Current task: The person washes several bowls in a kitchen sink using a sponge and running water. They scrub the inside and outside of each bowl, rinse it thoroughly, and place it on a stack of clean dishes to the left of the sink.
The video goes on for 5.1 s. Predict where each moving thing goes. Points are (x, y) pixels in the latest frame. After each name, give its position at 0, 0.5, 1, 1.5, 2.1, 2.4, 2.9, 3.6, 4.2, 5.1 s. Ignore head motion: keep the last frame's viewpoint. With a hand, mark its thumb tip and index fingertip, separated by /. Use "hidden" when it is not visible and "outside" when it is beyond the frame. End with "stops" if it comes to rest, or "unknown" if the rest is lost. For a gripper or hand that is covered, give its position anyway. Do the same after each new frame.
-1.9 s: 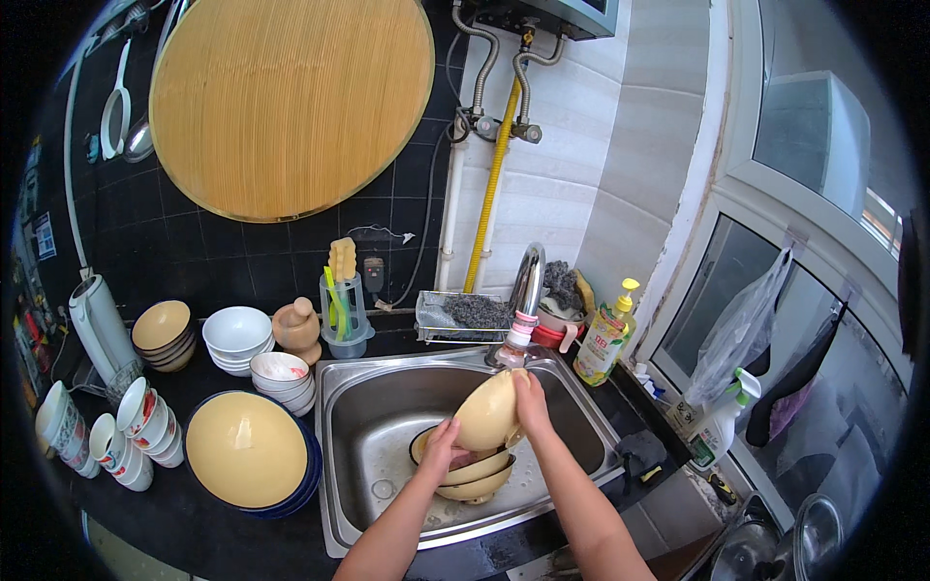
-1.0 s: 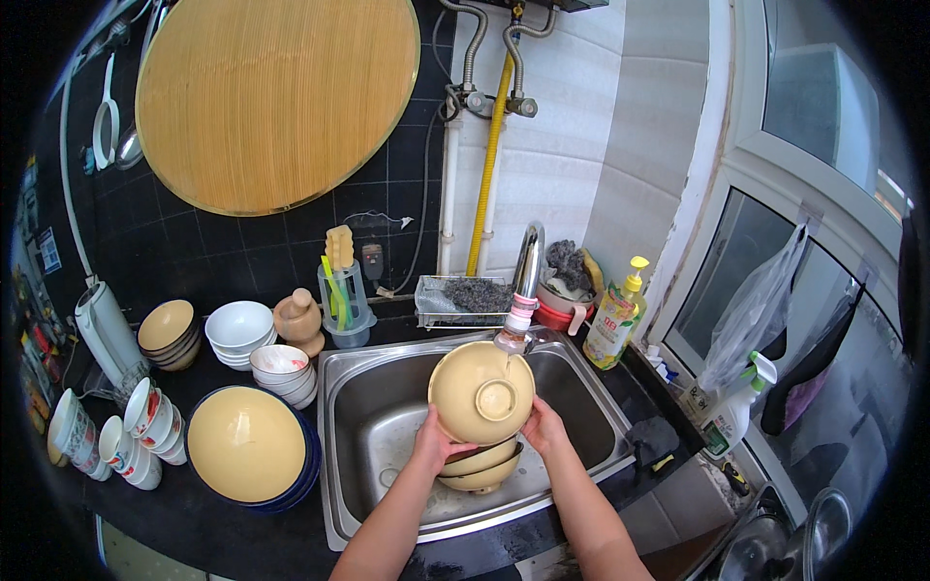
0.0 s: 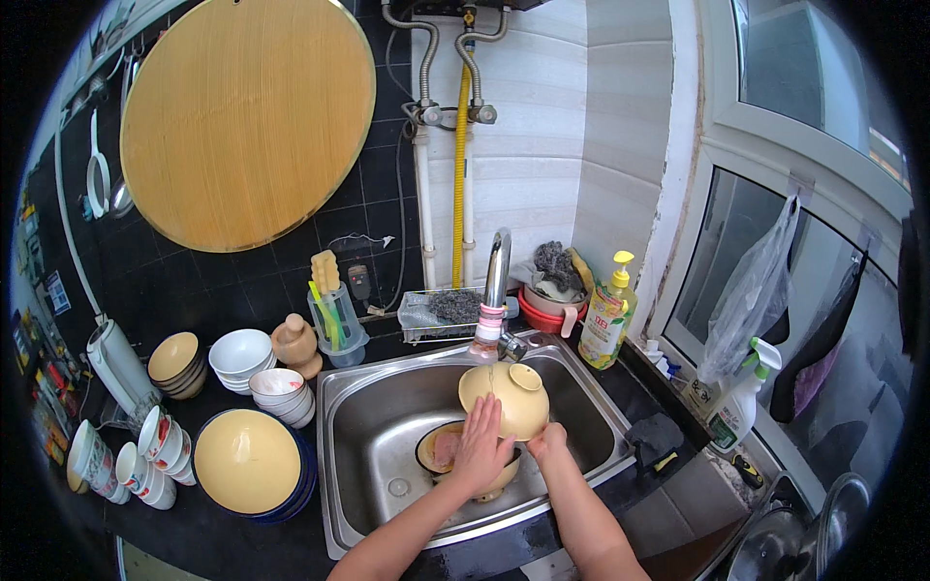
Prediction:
large beige bowl with dark rim: (504, 399) (493, 401) (488, 408) (463, 411) (452, 404) (468, 408) (460, 395) (444, 401) (441, 400) (469, 408)
left hand: (509, 434)/(496, 401) (520, 422)/(508, 392) (482, 389)/(464, 368) (447, 406)/(426, 375) (429, 401)/(412, 410) (458, 401)/(422, 411) (441, 389)/(427, 403) (407, 402)/(431, 414) (416, 408)/(416, 413) (443, 444)/(434, 417)
right hand: (542, 420)/(528, 409) (532, 423)/(516, 413) (524, 413)/(512, 407) (514, 398)/(503, 400) (500, 403)/(491, 393) (517, 407)/(508, 399) (508, 401)/(501, 396) (476, 419)/(468, 402) (470, 442)/(455, 434) (499, 427)/(525, 381)

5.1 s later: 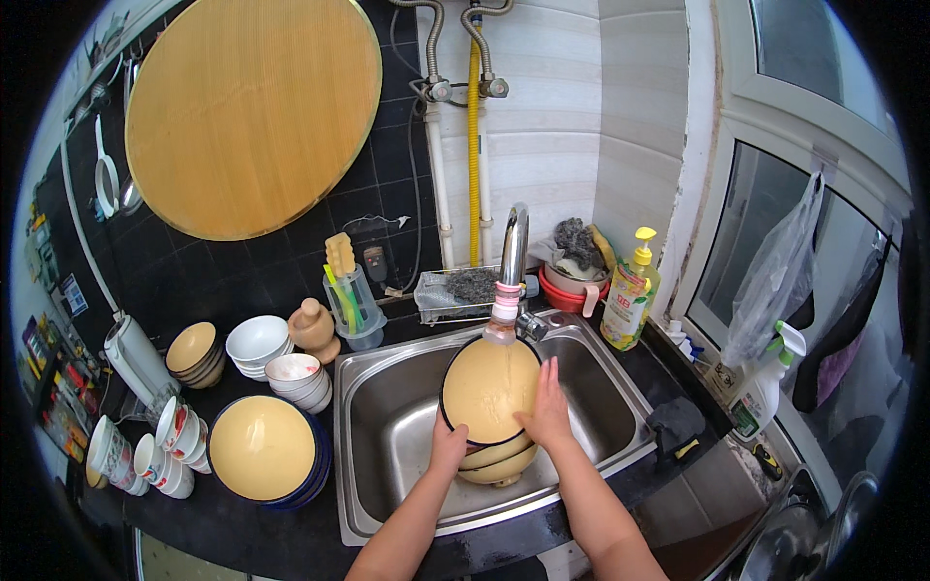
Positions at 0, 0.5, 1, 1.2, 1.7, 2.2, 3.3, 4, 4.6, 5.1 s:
large beige bowl with dark rim: (491, 389) (503, 396) (482, 403) (467, 400) (502, 396) (487, 386) (299, 380) (274, 435) (280, 432) (258, 442)
large beige bowl with dark rim: (487, 450) (487, 450) (487, 450) (487, 450) (487, 450) (487, 450) (487, 450) (458, 439) (457, 438) (499, 397)
pink dish sponge cloth: (475, 439) (475, 439) (475, 439) (475, 439) (475, 439) (475, 439) (475, 439) (452, 449) (457, 426) hidden
left hand: (464, 427)/(455, 399) (470, 411)/(473, 413) (460, 416)/(454, 412) (442, 409)/(432, 401) (455, 391)/(468, 399) (451, 387)/(457, 384) (250, 396)/(237, 346) (213, 432)/(210, 431) (228, 432)/(213, 434) (264, 419)/(258, 402)
right hand: (521, 410)/(548, 363) (543, 393)/(549, 378) (524, 399)/(526, 396) (524, 401)/(520, 402) (527, 416)/(530, 409) (517, 420)/(521, 415) (459, 457)/(472, 438) (453, 457)/(464, 448) (478, 427)/(485, 420) (554, 372)/(536, 372)

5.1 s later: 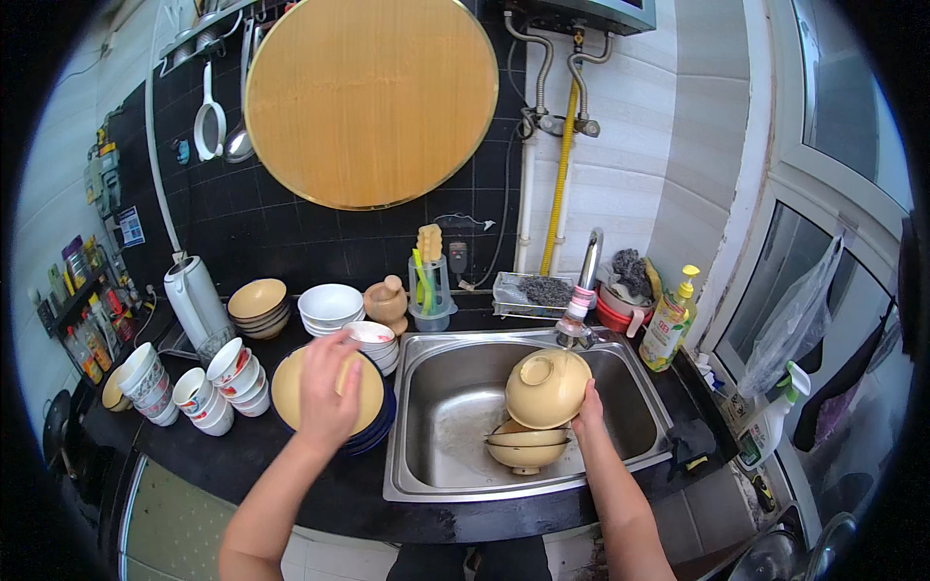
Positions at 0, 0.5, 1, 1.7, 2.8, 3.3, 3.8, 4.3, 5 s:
large beige bowl with dark rim: (548, 388) (549, 394) (558, 390) (549, 388) (532, 390) (512, 377) (502, 371) (554, 389) (565, 388)
pink dish sponge cloth: hidden hidden hidden (603, 372) (522, 344) (552, 381) (530, 414) hidden hidden
left hand: (357, 364)/(356, 348) (489, 385)/(494, 396) (511, 385)/(530, 385) (500, 381)/(518, 380) (500, 379)/(519, 383) (474, 383)/(490, 377) (455, 388)/(472, 378) (511, 384)/(525, 384) (516, 383)/(526, 386)
right hand: (593, 379)/(576, 378) (598, 391)/(576, 386) (609, 400)/(593, 394) (602, 387)/(608, 384) (529, 370)/(536, 364) (561, 401)/(565, 391) (558, 408)/(557, 404) (601, 403)/(589, 396) (620, 394)/(605, 390)

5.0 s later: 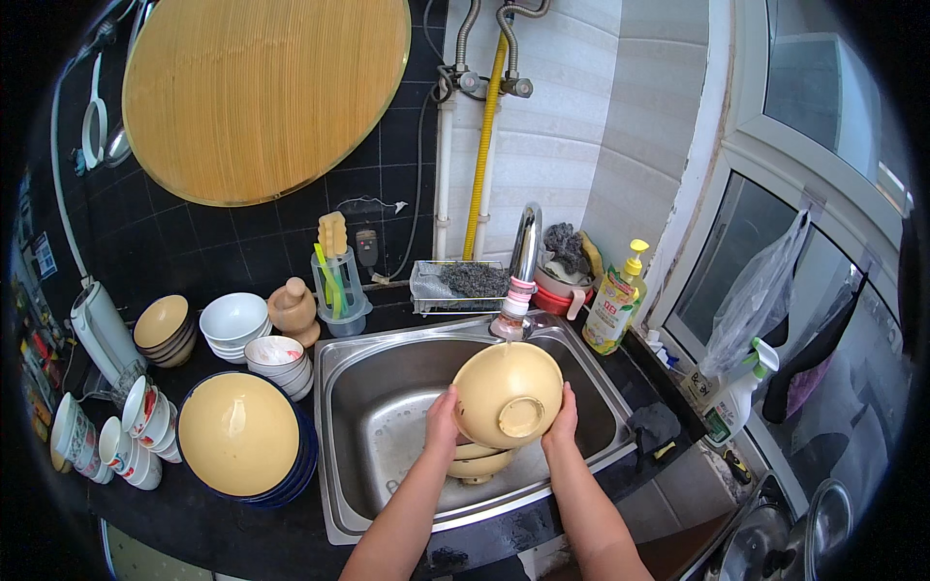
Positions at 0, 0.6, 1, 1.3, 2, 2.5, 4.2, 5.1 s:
large beige bowl with dark rim: (509, 394) (466, 388) (470, 387) (489, 382) (483, 382) (451, 369) (487, 386) (485, 380)
left hand: (451, 387)/(462, 387) (408, 396)/(423, 386) (417, 399)/(432, 389) (449, 391)/(457, 391) (440, 405)/(448, 403) (440, 406)/(449, 404) (450, 409)/(450, 393) (464, 407)/(441, 370)
right hand: (568, 384)/(550, 381) (523, 389)/(510, 381) (521, 396)/(512, 381) (542, 391)/(533, 387) (522, 392)/(516, 377) (483, 387)/(477, 375) (526, 393)/(534, 367) (512, 408)/(515, 405)

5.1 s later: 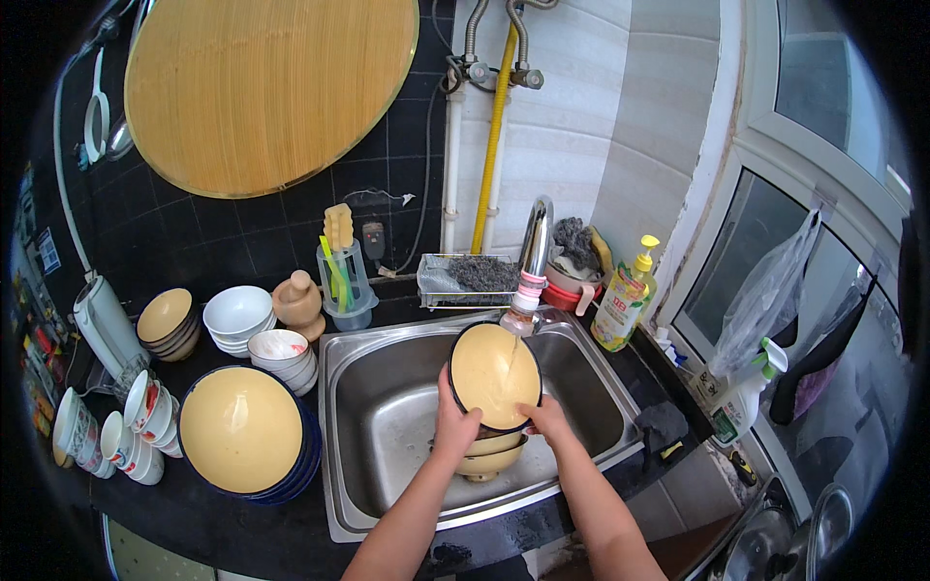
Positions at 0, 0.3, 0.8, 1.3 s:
large beige bowl with dark rim: (494, 376) (487, 384) (486, 400) (469, 396)
left hand: (473, 404)/(449, 365) (447, 403)/(447, 382) (443, 389)/(454, 398) (437, 380)/(435, 368)
right hand: (521, 405)/(523, 402) (530, 391)/(529, 380) (539, 383)/(534, 384) (510, 406)/(513, 413)

